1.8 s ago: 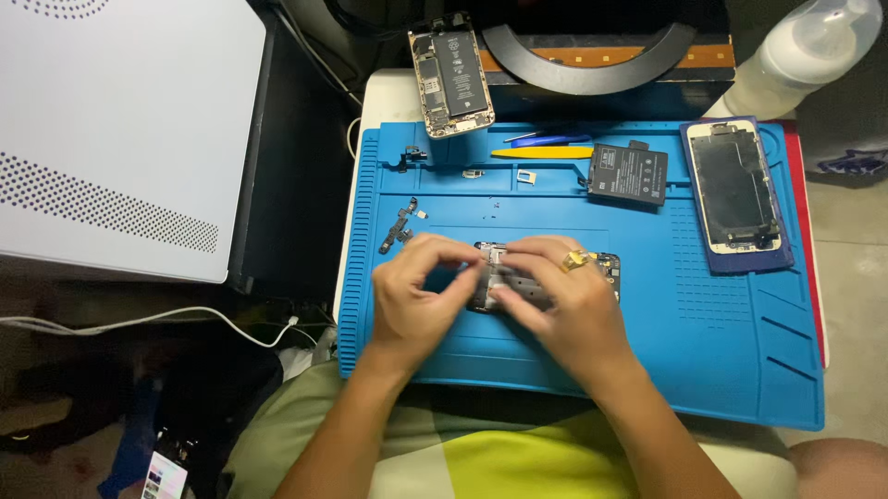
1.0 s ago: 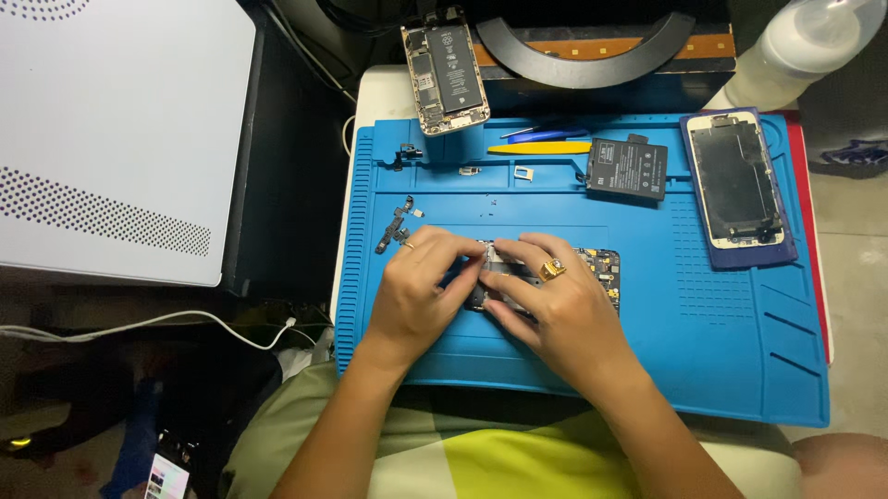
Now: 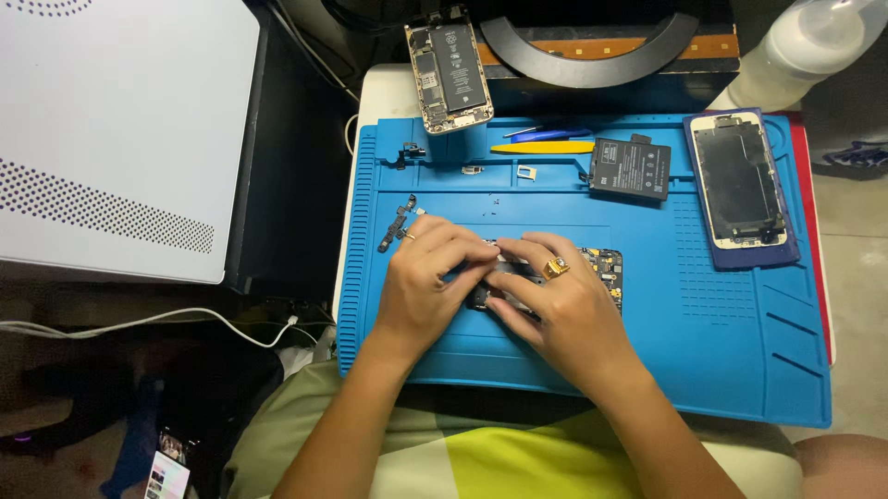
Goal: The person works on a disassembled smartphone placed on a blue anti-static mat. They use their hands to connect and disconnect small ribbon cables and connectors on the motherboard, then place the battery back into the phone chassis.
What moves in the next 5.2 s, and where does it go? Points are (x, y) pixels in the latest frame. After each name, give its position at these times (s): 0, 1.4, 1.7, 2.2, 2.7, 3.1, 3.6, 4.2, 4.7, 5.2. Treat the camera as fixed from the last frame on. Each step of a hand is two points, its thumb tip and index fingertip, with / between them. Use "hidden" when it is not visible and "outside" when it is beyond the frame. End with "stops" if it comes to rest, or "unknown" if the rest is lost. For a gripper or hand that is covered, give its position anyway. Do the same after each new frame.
small metal screwdriver bit: hidden hidden hidden hidden (459, 198) (464, 192) (469, 265) stops
left hand: (489, 255)/(493, 253) (488, 256)/(499, 255) (489, 254)/(499, 255) (488, 255)/(496, 252) (474, 193)/(476, 188) (480, 187)/(484, 181) (490, 262)/(487, 251) (500, 270)/(499, 260) (498, 271)/(497, 261) (490, 268)/(490, 262)
right hand: (497, 295)/(494, 283) (496, 295)/(495, 285) (497, 293)/(494, 285) (495, 293)/(492, 283) (496, 295)/(492, 281) (495, 294)/(491, 280) (508, 278)/(509, 256) (514, 276)/(513, 275) (510, 277)/(510, 280) (499, 287)/(504, 265)

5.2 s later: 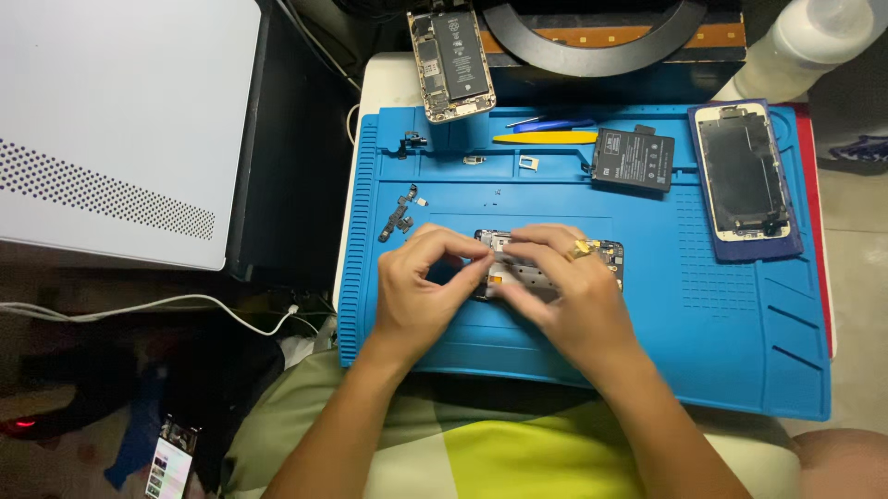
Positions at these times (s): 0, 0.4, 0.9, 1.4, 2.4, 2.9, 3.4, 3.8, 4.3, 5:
small metal screwdriver bit: (469, 259) (455, 268) hidden hidden (455, 280) (463, 280) (459, 284) (465, 285) (462, 285) (463, 277)
left hand: (489, 256)/(489, 250) (468, 265)/(476, 260) (478, 271)/(486, 266) (484, 272)/(496, 269) (488, 263)/(496, 260) (489, 268)/(499, 268) (493, 269)/(502, 266) (497, 270)/(499, 268) (492, 269)/(500, 268) (489, 266)/(499, 262)
right hand: (498, 275)/(503, 254) (500, 290)/(494, 259) stops

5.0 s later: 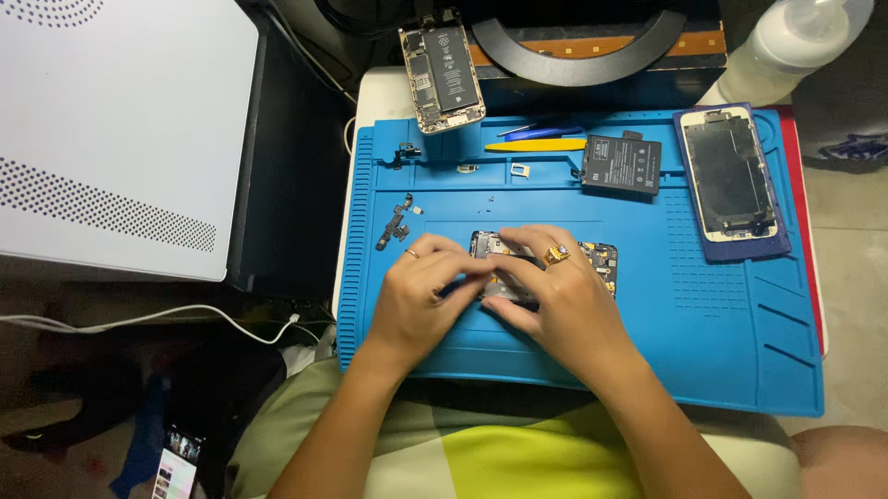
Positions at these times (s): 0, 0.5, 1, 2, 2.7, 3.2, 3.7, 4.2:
small metal screwdriver bit: (458, 283) (460, 192) (462, 193) (469, 273) (468, 275) stops
left hand: (483, 272)/(493, 267) (481, 185)/(483, 179) (480, 189)/(485, 181) (495, 266)/(493, 258) (498, 270)/(494, 264) stops
right hand: (492, 297)/(494, 267) (493, 298)/(493, 263) (492, 295)/(492, 262) (498, 278)/(495, 264) stops

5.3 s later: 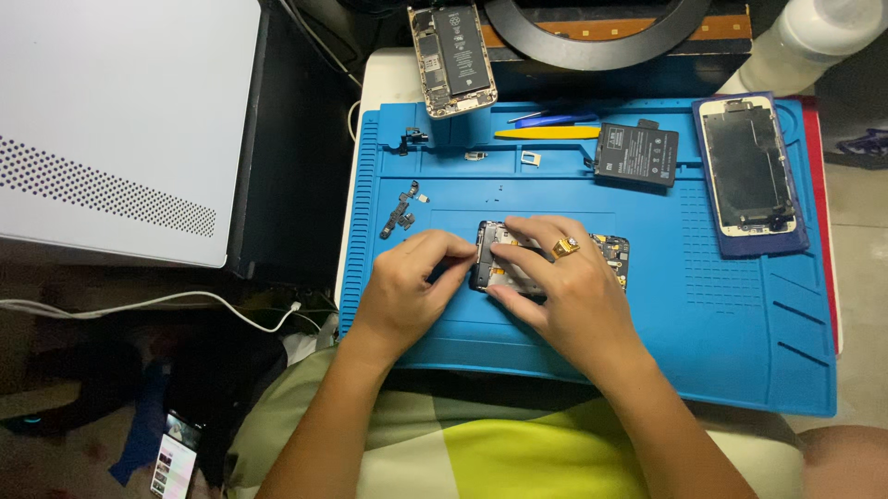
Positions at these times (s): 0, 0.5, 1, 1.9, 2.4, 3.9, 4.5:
left hand: (469, 256)/(472, 255) (472, 259)/(483, 259) (479, 257)/(491, 256) (478, 257)/(483, 256) (480, 256)/(488, 255) (469, 250)/(469, 239) (495, 269)/(489, 251)

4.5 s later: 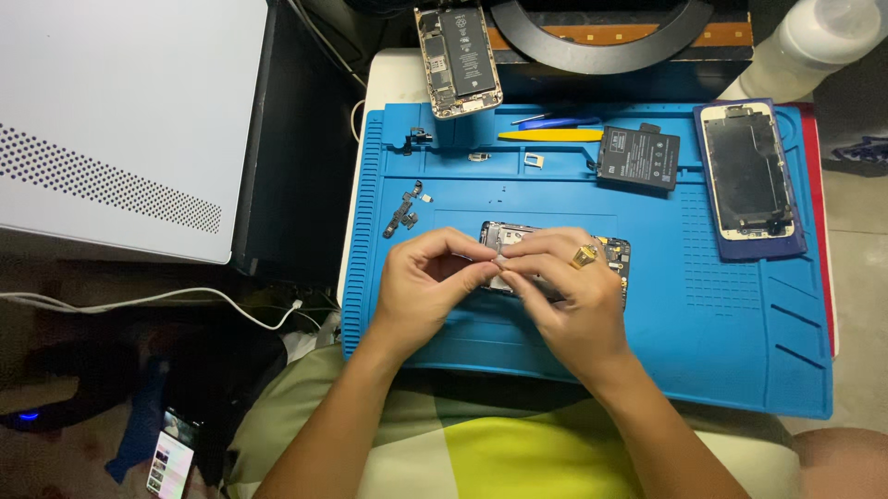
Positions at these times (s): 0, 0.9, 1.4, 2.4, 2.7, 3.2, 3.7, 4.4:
small metal screwdriver bit: (479, 261) (461, 266) (460, 268) (467, 263) (463, 259) (459, 259) (466, 262) (464, 266)
left hand: (498, 269)/(493, 251) (471, 260)/(475, 261) (473, 260)/(474, 261) (486, 258)/(489, 258) (470, 253)/(485, 247) (472, 255)/(478, 255) (480, 258)/(486, 260) (479, 258)/(489, 259)

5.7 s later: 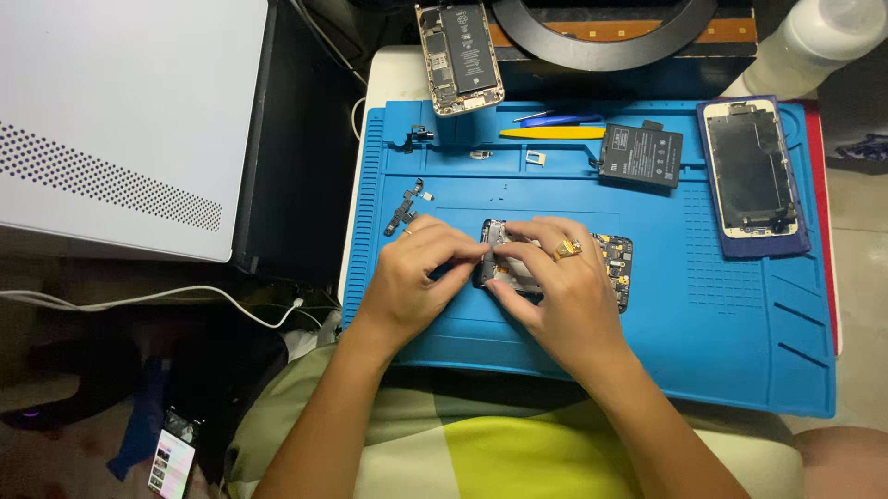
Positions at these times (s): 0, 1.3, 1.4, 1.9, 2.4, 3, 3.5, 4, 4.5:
small metal screwdriver bit: (462, 261) (465, 276) (465, 276) (473, 274) (482, 273) (466, 257) (465, 259) (460, 270) (460, 276)
left hand: (472, 250)/(487, 252) (452, 253)/(467, 248) (448, 267)/(461, 257) (448, 284)/(470, 242) (489, 276)/(487, 229) (479, 248)/(485, 248) (478, 253)/(484, 253) (479, 255)/(489, 255) (479, 262)/(495, 258)
right hand: (496, 279)/(500, 253) (496, 278)/(500, 251) (495, 280)/(500, 251) (493, 277)/(494, 253) (499, 267)/(500, 269) (494, 286)/(503, 230) (494, 285)/(503, 238) stops

